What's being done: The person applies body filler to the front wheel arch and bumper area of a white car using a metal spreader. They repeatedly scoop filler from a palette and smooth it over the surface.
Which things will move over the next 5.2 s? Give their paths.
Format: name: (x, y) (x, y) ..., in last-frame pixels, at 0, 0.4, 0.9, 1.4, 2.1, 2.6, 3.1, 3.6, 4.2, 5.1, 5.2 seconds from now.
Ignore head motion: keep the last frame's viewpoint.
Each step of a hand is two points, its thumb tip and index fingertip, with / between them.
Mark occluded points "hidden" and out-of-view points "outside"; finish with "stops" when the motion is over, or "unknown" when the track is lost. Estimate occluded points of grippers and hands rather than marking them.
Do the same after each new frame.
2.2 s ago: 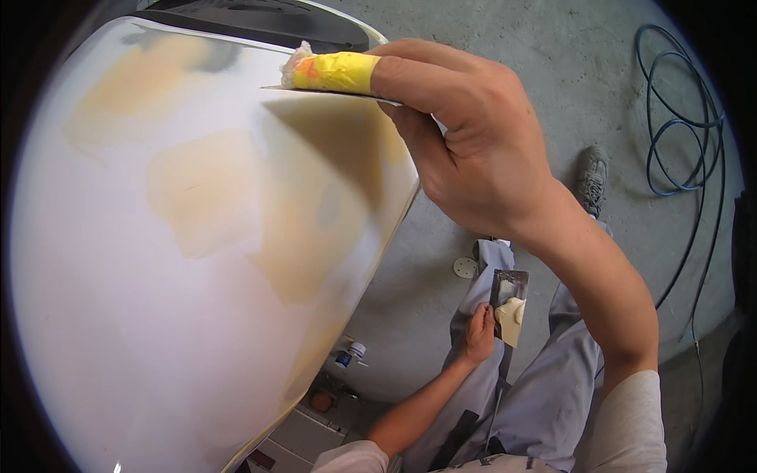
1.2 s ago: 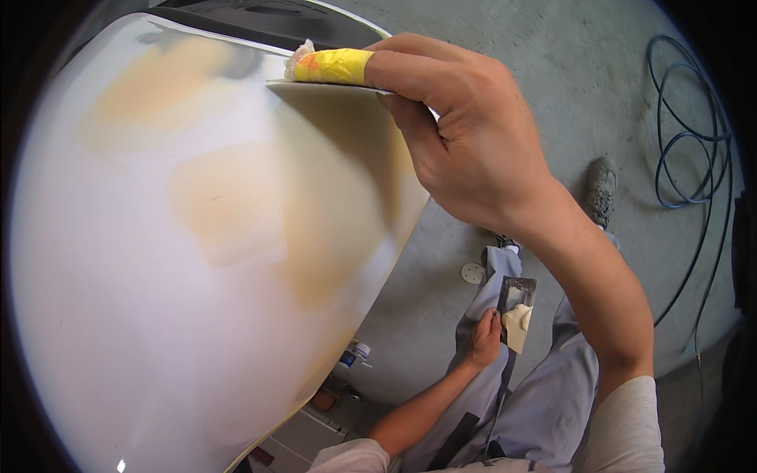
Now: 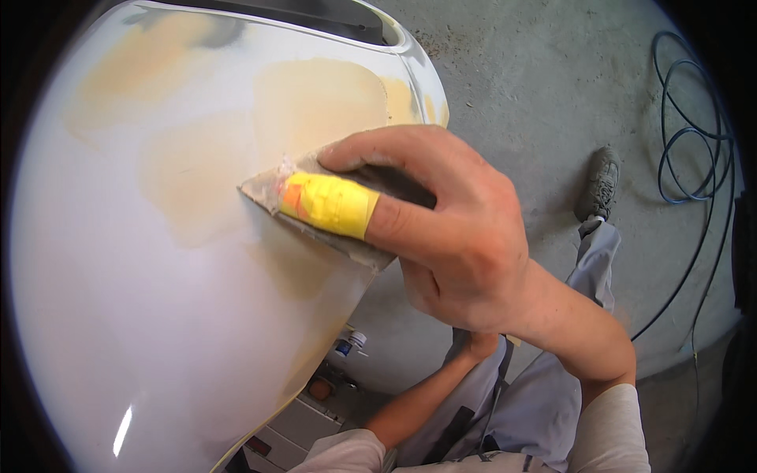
wide metal filler spreader: (331, 207) (409, 199) (357, 146) (410, 163) (380, 280) (511, 284) (355, 67) (400, 244) (372, 108) (365, 120) (375, 136)
metal palette blade with filler: (511, 339) (511, 327) (513, 312) (511, 316) (508, 289) (482, 234) (503, 284) (518, 272) (520, 295) (523, 297) (523, 302)
left hand: (496, 306)/(498, 309) (493, 308)/(495, 312) (494, 310)/(498, 309) (491, 309)/(496, 307) (486, 309)/(489, 302) (454, 269)/(473, 241) (482, 292)/(491, 278) (491, 298)/(496, 298) (499, 294)/(509, 286) stops
right hand: (382, 219)/(311, 200) (457, 207)/(399, 191) (417, 158)/(353, 134) (455, 182)/(408, 149) (394, 321)/(369, 313) (533, 324)/(515, 310) (432, 83)/(370, 61) (420, 280)/(394, 271) (429, 114)/(373, 96) (430, 118)/(370, 92) (431, 139)/(372, 116)

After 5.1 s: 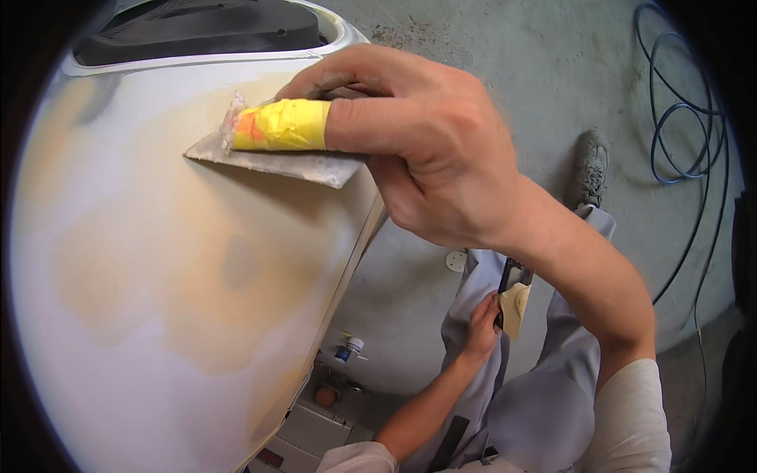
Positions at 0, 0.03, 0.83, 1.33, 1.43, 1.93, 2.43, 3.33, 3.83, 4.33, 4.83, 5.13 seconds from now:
wide metal filler spreader: (278, 156) (293, 172) (255, 87) (335, 218) (342, 244) (249, 69) (345, 244) (541, 238) (509, 157) (349, 301) (583, 229) (609, 283)
metal palette blade with filler: (513, 298) (514, 304) (515, 295) (519, 295) (520, 274) (518, 294) (521, 269) (465, 252) (476, 269) (481, 277) (530, 277) (599, 261)
left hand: (492, 298)/(504, 289) (492, 299)/(504, 290) (493, 297)/(503, 289) (492, 301)/(502, 293) (491, 302)/(501, 293) (495, 297)/(506, 287) (489, 300)/(500, 292) (440, 266)/(462, 234) (452, 282)/(460, 259) (456, 287)/(461, 273) (497, 286)/(507, 263) (577, 261)/(577, 240)
right hand: (363, 134)/(274, 122) (368, 161)/(279, 153) (348, 71)/(291, 69) (381, 238)/(321, 238) (382, 272)/(335, 270) (345, 66)/(281, 52) (375, 281)/(337, 268) (557, 282)/(537, 259) (533, 176)/(512, 150) (381, 324)/(356, 290) (598, 227)/(599, 210) (621, 281)/(620, 262)

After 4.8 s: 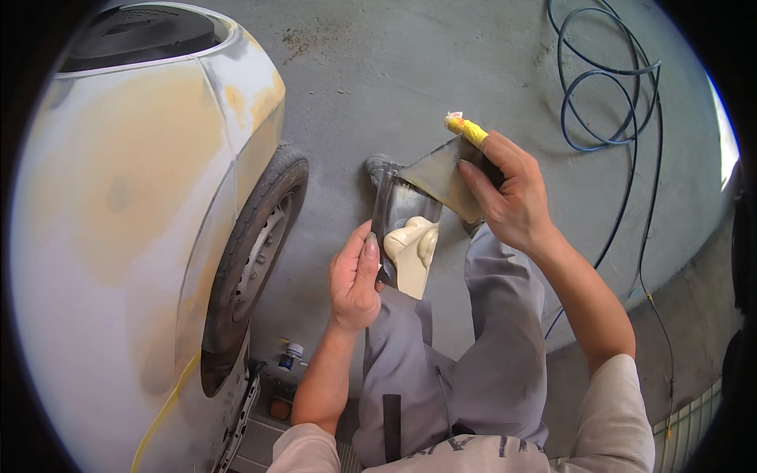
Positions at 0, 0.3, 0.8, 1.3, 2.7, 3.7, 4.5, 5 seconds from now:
wide metal filler spreader: (452, 175) (502, 233) (595, 235) (526, 13) (260, 66) (264, 54) (267, 55) (276, 77)
metal palette blade with filler: (408, 234) (483, 209) (557, 170) (446, 1) (365, 152) (363, 152) (357, 123) (353, 107)
left hand: (370, 243)/(384, 224) (449, 206)/(454, 191) (520, 184)/(531, 162) (400, 9)/(408, 5) (354, 152)/(360, 151) (344, 146)/(354, 141) (352, 140)/(357, 137) (345, 141)/(350, 129)
right hand: (469, 170)/(468, 155) (517, 229)/(511, 209) (592, 290)/(583, 283) (571, 68)/(542, 37) (286, 79)/(262, 73) (296, 64)/(270, 58) (289, 67)/(271, 58) (293, 87)/(276, 82)

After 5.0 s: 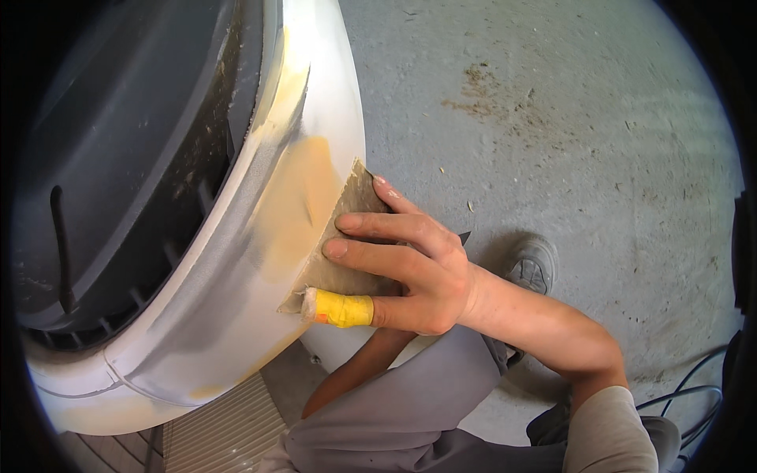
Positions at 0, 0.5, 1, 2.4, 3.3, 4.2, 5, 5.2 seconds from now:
wide metal filler spreader: (345, 248) (465, 258) (390, 177) (339, 256) (426, 181) (372, 123) (349, 130) (319, 299)
metal palette blade with filler: (464, 239) (420, 252) hidden (525, 206) hidden (506, 259) (494, 293) (505, 291)
left hand: (417, 273)/(437, 260) (395, 268)/(423, 246) (454, 258)/(468, 256) (490, 255)/(507, 249) (485, 255)/(508, 243) (481, 262)/(496, 268) (488, 267)/(501, 267) (498, 264)/(514, 253)
right hand: (352, 296)/(324, 290) (488, 312)/(451, 291) (403, 202)/(383, 149) (358, 301)/(338, 233) (432, 227)/(421, 206) (396, 153)/(380, 132) (413, 164)/(390, 142) (380, 289)/(350, 271)

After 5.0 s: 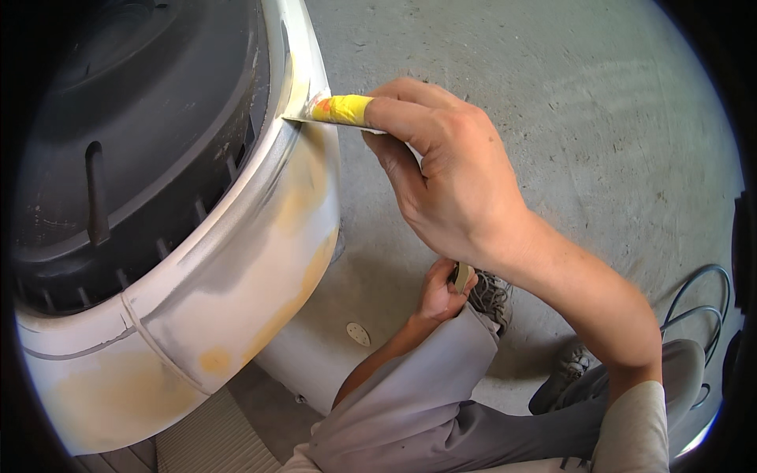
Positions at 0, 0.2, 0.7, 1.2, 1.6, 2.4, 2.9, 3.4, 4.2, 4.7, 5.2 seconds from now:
wide metal filler spreader: (337, 123) (328, 232) (547, 184) (595, 280) (620, 280) (451, 311) (258, 351) (254, 344) (246, 311) (271, 328) (275, 320)
metal palette blade with filler: (462, 276) (472, 267) (510, 232) (556, 187) (533, 270) (497, 248) (465, 265) (465, 278) (456, 296) (500, 263) (496, 269)
left hand: (452, 253)/(464, 251) (460, 246)/(472, 235) (467, 230)/(493, 211) (524, 211)/(535, 175) (465, 284)/(504, 241) (471, 241)/(488, 239) (435, 264)/(449, 253) (433, 273)/(443, 251) (448, 274)/(461, 263) (453, 275)/(469, 260) (451, 272)/(461, 276)
right hand: (381, 143)/(365, 128) (371, 220)/(351, 202) (560, 167)/(556, 152) (607, 314)/(614, 299) (619, 307)/(599, 315) (467, 330)/(444, 313) (301, 345)/(244, 362) (288, 342)/(237, 357) (305, 317)/(243, 325) (320, 329)/(256, 349) (324, 328)/(275, 336)

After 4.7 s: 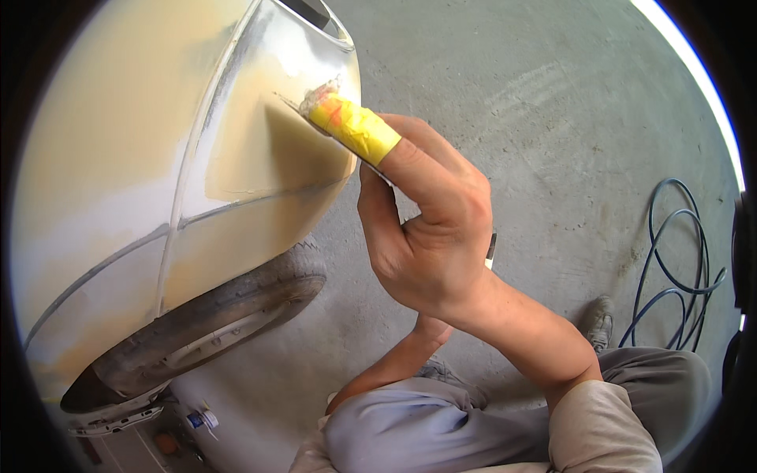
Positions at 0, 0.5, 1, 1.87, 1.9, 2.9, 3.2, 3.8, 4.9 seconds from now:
wide metal filler spreader: (331, 134) (342, 120) (295, 181) (358, 162) (361, 140) (308, 319) (405, 298) (495, 198) (663, 195)
metal palette blade with filler: (491, 251) (489, 257) (487, 263) hidden hidden (475, 266) (414, 229) (446, 255) (590, 181)
left hand: (450, 275)/(460, 264) (449, 267)/(459, 268) (456, 272)/(464, 272) (454, 276)/(466, 267) (454, 276)/(467, 266) (447, 278)/(458, 270) (404, 260)/(431, 246) (411, 262)/(423, 241) (556, 209)/(551, 173)
right hand: (368, 188)/(316, 134) (382, 164)/(345, 120) (357, 183)/(291, 132) (363, 212)/(323, 162) (381, 180)/(347, 133) (342, 365)/(286, 327) (437, 340)/(399, 327) (508, 193)/(504, 185) (690, 281)/(689, 243)

